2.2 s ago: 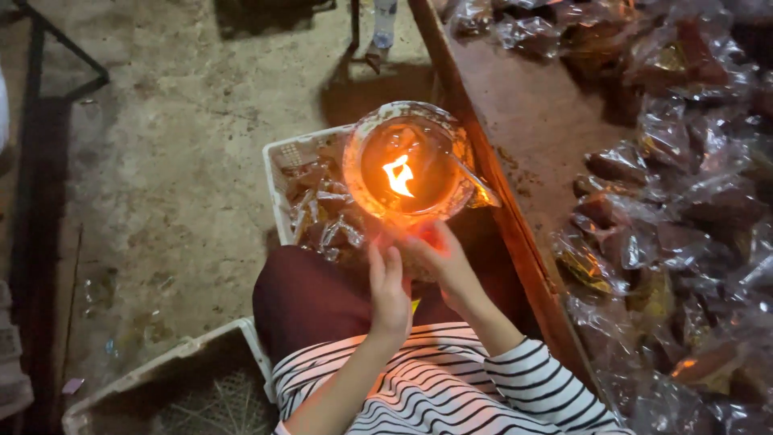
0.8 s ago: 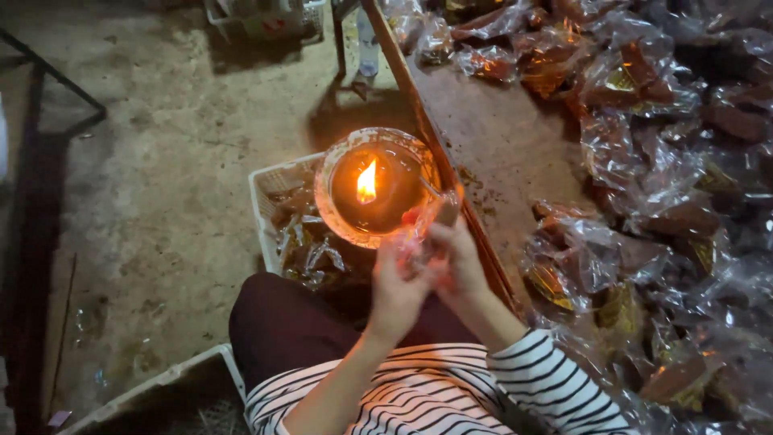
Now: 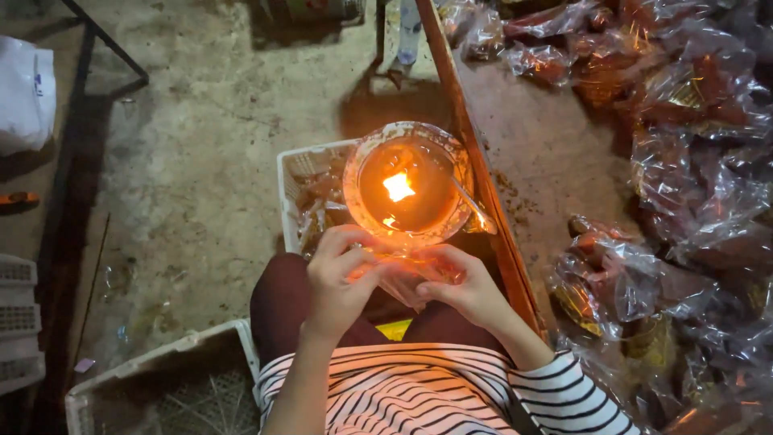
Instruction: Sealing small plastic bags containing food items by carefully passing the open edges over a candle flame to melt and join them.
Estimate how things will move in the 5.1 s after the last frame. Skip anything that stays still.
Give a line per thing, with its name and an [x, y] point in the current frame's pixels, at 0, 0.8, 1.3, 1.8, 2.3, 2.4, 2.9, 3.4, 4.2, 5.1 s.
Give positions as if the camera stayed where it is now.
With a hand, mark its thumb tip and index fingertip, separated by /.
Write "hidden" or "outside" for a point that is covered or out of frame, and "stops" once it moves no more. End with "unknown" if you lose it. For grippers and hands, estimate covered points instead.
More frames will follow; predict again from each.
clear plastic bag of brown food: [401, 268] [431, 359] [418, 339] [402, 338] [404, 330] [396, 321] [418, 309] [410, 294] [446, 279] [478, 287]
left hand: [400, 263]/[381, 266] [318, 360]/[348, 318] [399, 324]/[401, 316] [369, 337]/[358, 327] [361, 316]/[357, 321] [362, 301]/[340, 307] [365, 291]/[377, 286] [361, 273]/[373, 267] [406, 232]/[374, 270] [430, 294]/[420, 293]
right hand: [413, 288]/[419, 245] [434, 343]/[445, 345] [443, 303]/[413, 315] [406, 362]/[398, 342] [408, 346]/[396, 322] [400, 336]/[390, 311] [426, 314]/[429, 287] [417, 305]/[421, 283] [484, 268]/[453, 276] [505, 300]/[505, 301]

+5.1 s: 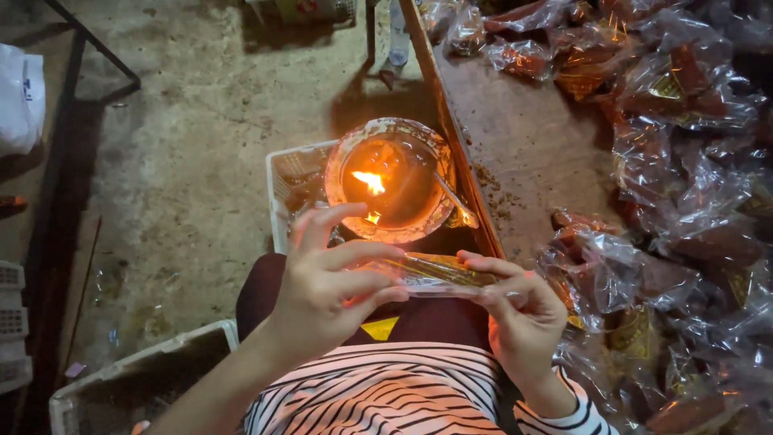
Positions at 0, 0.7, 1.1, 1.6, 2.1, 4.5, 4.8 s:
clear plastic bag of brown food: [435, 274] [434, 287] [422, 312] [406, 248] [391, 242] hidden hidden
pile of clear bags of brown food: [676, 224] [676, 224] [676, 224] [676, 224] [676, 224] [687, 183] [690, 198]
left hand: [404, 288]/[395, 288] [411, 347]/[407, 337] [408, 363]/[407, 363] [313, 429]/[313, 430] [383, 280]/[406, 284] [350, 287]/[362, 281] [342, 284]/[354, 279]
right hand: [484, 294]/[485, 295] [467, 239]/[475, 244] [401, 334]/[400, 320] [408, 231]/[407, 236] [387, 221]/[388, 230] [681, 407]/[738, 411] [652, 290]/[709, 299]

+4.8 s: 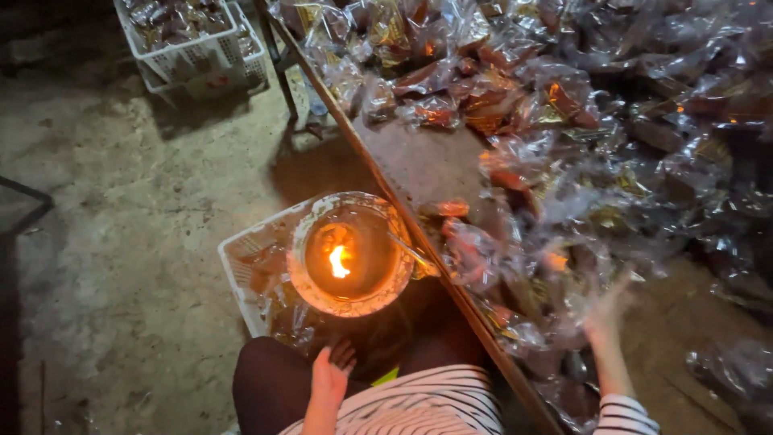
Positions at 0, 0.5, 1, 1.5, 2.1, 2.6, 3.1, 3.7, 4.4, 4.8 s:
clear plastic bag of brown food: hidden hidden hidden hidden hidden hidden hidden hidden [489, 192] [387, 349]
pile of clear bags of brown food: [592, 199] [586, 167] [558, 140] [574, 165] [555, 176] [528, 82] [561, 102] [578, 166] [547, 231] [547, 231]
left hand: [329, 346]/[338, 336] [333, 361]/[333, 357] [339, 391]/[339, 385] [355, 371]/[355, 363] [361, 387]/[364, 377] unknown
right hand: [591, 273]/[635, 267] [702, 140]/[713, 159] [691, 78]/[705, 81] [614, 227]/[632, 210] [527, 133]/[542, 117] [486, 46]/[494, 40] [482, 119]/[487, 88] [481, 212]/[482, 205] [469, 210]/[489, 182] [390, 307]/[365, 336]

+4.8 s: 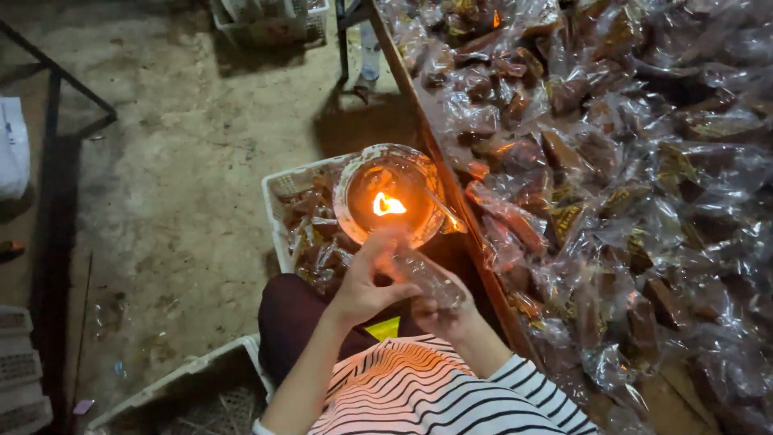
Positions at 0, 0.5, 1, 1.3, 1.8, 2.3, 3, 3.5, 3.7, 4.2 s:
clear plastic bag of brown food: [425, 280] [376, 258] [397, 286] [428, 283] [392, 258] [417, 239] [387, 243] [399, 240] [400, 252] [414, 313]
left hand: [414, 271]/[398, 241] [308, 213]/[323, 209] [411, 265]/[397, 264] [258, 273]/[271, 252] [393, 265]/[379, 254] [323, 250]/[312, 221] [337, 238]/[346, 248] [389, 260]/[377, 240] [381, 264]/[367, 266] [405, 356]/[415, 343]
right hand: [429, 251]/[406, 268] [387, 293]/[391, 242] [406, 282]/[415, 296] [435, 303]/[438, 305] [410, 258]/[420, 249] [426, 273]/[430, 237] [426, 243]/[434, 239] [440, 238]/[439, 235] [417, 266]/[422, 256] [425, 277]/[419, 268]

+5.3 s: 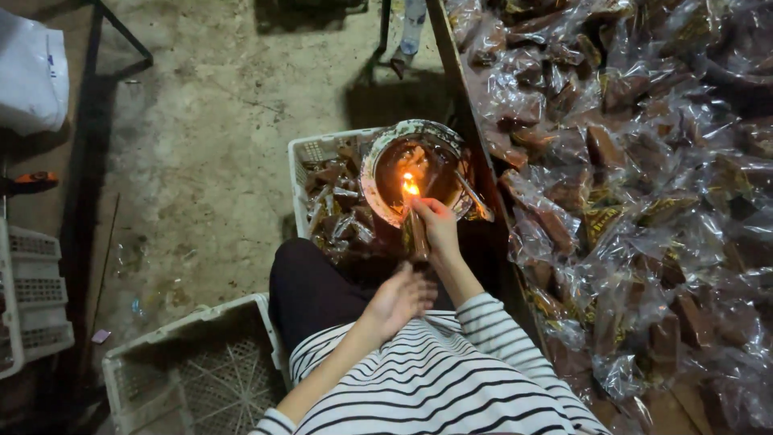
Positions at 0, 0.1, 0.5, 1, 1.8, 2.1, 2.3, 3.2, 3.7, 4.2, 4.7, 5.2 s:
clear plastic bag of brown food: [415, 230] [412, 247] [397, 270] hidden hidden hidden hidden hidden hidden hidden hidden hidden
clear plastic bag of brown food: [541, 211] [541, 211] [541, 211] [534, 190] [409, 263] [421, 252] [410, 256] [423, 249] [411, 263] [415, 223] [413, 252] [416, 277]
left hand: [413, 266]/[430, 273] [399, 247]/[420, 252] [393, 262]/[381, 247] [339, 246]/[328, 242] [375, 255]/[372, 237] [307, 213]/[302, 217] [393, 243]/[386, 241] [392, 255]/[376, 248] [427, 303]/[421, 302] [420, 335]/[416, 339] [393, 244]/[417, 240] [409, 273]/[414, 255]
right hand: [412, 201]/[413, 207] [414, 211]/[415, 221] [395, 251]/[407, 261] [548, 185]/[551, 190] [423, 285]/[428, 254] [443, 274]/[449, 246] [421, 273]/[426, 246] [451, 240]/[469, 248] [425, 293]/[407, 263] [411, 210]/[410, 212] [414, 221]/[420, 233] [403, 236]/[421, 222]

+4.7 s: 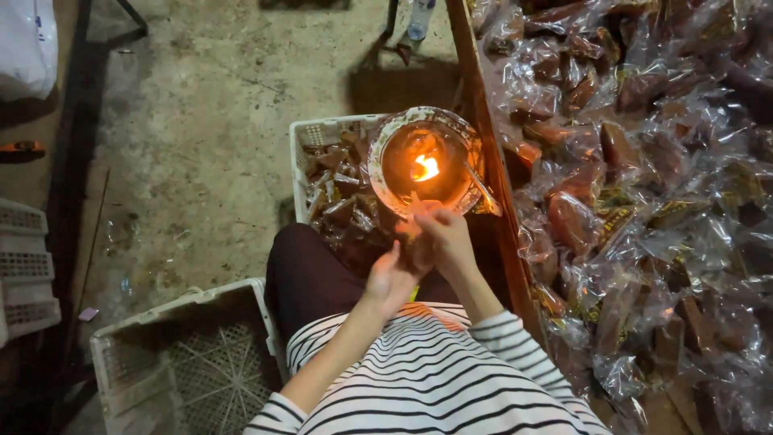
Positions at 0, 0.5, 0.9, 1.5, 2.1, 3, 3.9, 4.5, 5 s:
clear plastic bag of brown food: [417, 242] [417, 267] hidden hidden hidden hidden hidden hidden hidden
clear plastic bag of brown food: [525, 155] [525, 155] [519, 157] [435, 256] [429, 251] [398, 209] [421, 239] [428, 218] [439, 230]
left hand: [396, 233]/[420, 229] [411, 263]/[416, 245] [349, 247]/[360, 246] [449, 249]/[424, 205] [423, 248]/[401, 202] [372, 218]/[364, 210] [415, 270]/[390, 202] [412, 215]/[399, 194] [410, 237]/[389, 242]
right hand: [418, 211]/[424, 223] [407, 225]/[425, 211] [514, 167]/[535, 154] [444, 243]/[428, 249] [450, 236]/[445, 241] [510, 263]/[477, 213] [450, 256]/[456, 244] [470, 219]/[472, 234] [469, 232]/[484, 234]

